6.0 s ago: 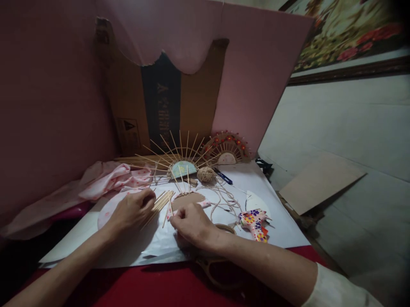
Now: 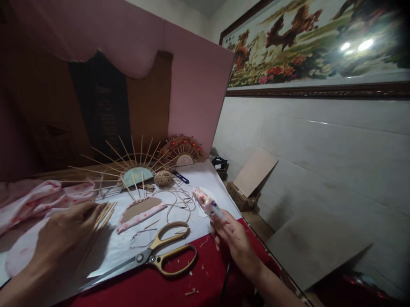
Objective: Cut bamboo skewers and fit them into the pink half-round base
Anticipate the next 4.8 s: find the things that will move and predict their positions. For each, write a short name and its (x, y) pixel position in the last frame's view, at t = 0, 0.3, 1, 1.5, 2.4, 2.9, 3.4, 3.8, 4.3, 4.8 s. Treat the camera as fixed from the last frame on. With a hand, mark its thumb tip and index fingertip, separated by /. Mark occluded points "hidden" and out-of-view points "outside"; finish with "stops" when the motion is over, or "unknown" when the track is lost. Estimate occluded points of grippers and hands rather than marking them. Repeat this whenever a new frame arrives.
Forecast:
floral hot glue gun: (208, 205) (211, 194) (177, 167) (167, 192) (162, 192) stops
right hand: (215, 221)/(210, 218) (214, 203)/(213, 211) (168, 185)/(175, 190) (159, 202)/(170, 209) (154, 200)/(164, 205) stops

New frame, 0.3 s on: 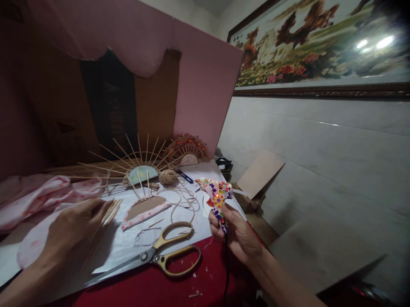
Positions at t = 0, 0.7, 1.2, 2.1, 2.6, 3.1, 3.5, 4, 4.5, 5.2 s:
floral hot glue gun: (217, 195) (184, 167) (172, 191) (167, 191) stops
right hand: (220, 204)/(218, 213) (175, 185)/(182, 190) (164, 201)/(175, 208) (159, 199)/(169, 204) stops

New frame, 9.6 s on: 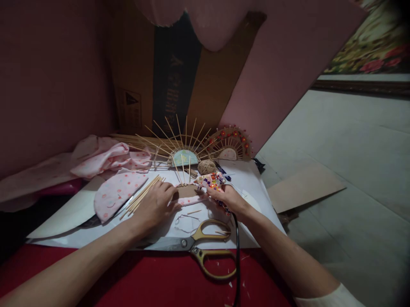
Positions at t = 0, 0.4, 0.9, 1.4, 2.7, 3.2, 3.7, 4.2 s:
floral hot glue gun: (213, 183) (213, 184) (212, 185) (241, 197) hidden (237, 212) stops
short bamboo skewer: hidden hidden hidden hidden hidden (182, 173) (200, 170) (198, 164)
left hand: (180, 204)/(178, 199) (180, 204)/(178, 200) (180, 204)/(177, 199) (180, 203)/(177, 199) (144, 187)/(141, 194) (184, 179)/(178, 188) (180, 180)/(182, 179) (189, 194)/(189, 197)
right hand: (205, 187)/(211, 196) (203, 191)/(209, 197) (205, 191)/(214, 196) (238, 202)/(240, 208) (201, 194)/(203, 202) (178, 186)/(181, 187) (195, 165)/(200, 170) (197, 157)/(201, 160)

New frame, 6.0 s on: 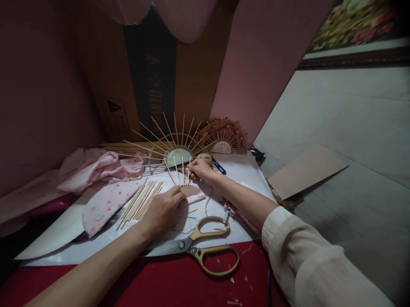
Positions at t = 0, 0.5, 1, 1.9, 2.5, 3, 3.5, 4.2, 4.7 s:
pink half-round cardboard base: (189, 194) (190, 193) (190, 194) (189, 194) (184, 196) (181, 197) (181, 197) (187, 208) (187, 209)
short bamboo skewer: (189, 172) (188, 172) (189, 173) (188, 173) (189, 171) (192, 167) (191, 162) (195, 173) (195, 173)
left hand: (182, 199)/(184, 202) (181, 199)/(185, 202) (183, 198)/(185, 201) (184, 198)/(185, 202) (175, 205)/(170, 193) (169, 203)/(172, 175) (177, 209)/(184, 184) (179, 220)/(190, 194) (180, 220)/(191, 195)
right hand: (184, 166)/(184, 168) (184, 166)/(184, 168) (183, 167)/(183, 168) (186, 165)/(187, 171) (194, 206)/(194, 183) (199, 200)/(194, 174) (197, 197)/(196, 173) (196, 193)/(197, 178) (195, 194)/(196, 178)

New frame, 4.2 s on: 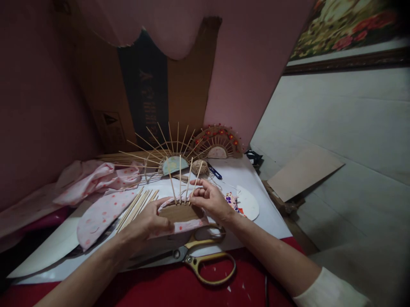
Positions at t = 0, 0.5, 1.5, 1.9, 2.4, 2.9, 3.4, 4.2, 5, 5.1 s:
pink half-round cardboard base: (180, 216) (180, 217) (182, 219) (181, 217) (173, 204) (174, 199) (172, 182) (175, 190) (180, 200) (182, 200)
short bamboo skewer: (189, 180) (189, 180) (193, 180) (192, 180) (184, 177) (183, 172) (180, 153) (183, 160) (191, 169) (191, 169)
ball of jute twine: (200, 168) (200, 168) (200, 168) (200, 168) (200, 168) (200, 168) (201, 166) hidden (185, 182) (185, 182)
left hand: (174, 228)/(185, 202) (174, 228)/(186, 203) (175, 231)/(187, 204) (175, 229)/(187, 205) (168, 209)/(165, 191) (170, 204)/(164, 188) (168, 192)/(163, 175) (172, 197)/(167, 179) (176, 201)/(176, 187) (177, 200)/(178, 190)
right hand: (190, 200)/(191, 185) (189, 201)/(191, 185) (186, 201)/(189, 187) (188, 195)/(189, 186) (202, 188)/(200, 192) (198, 194)/(201, 199) (207, 173)/(205, 164) (199, 196)/(192, 182) (199, 197)/(195, 197) (200, 198)/(198, 199)

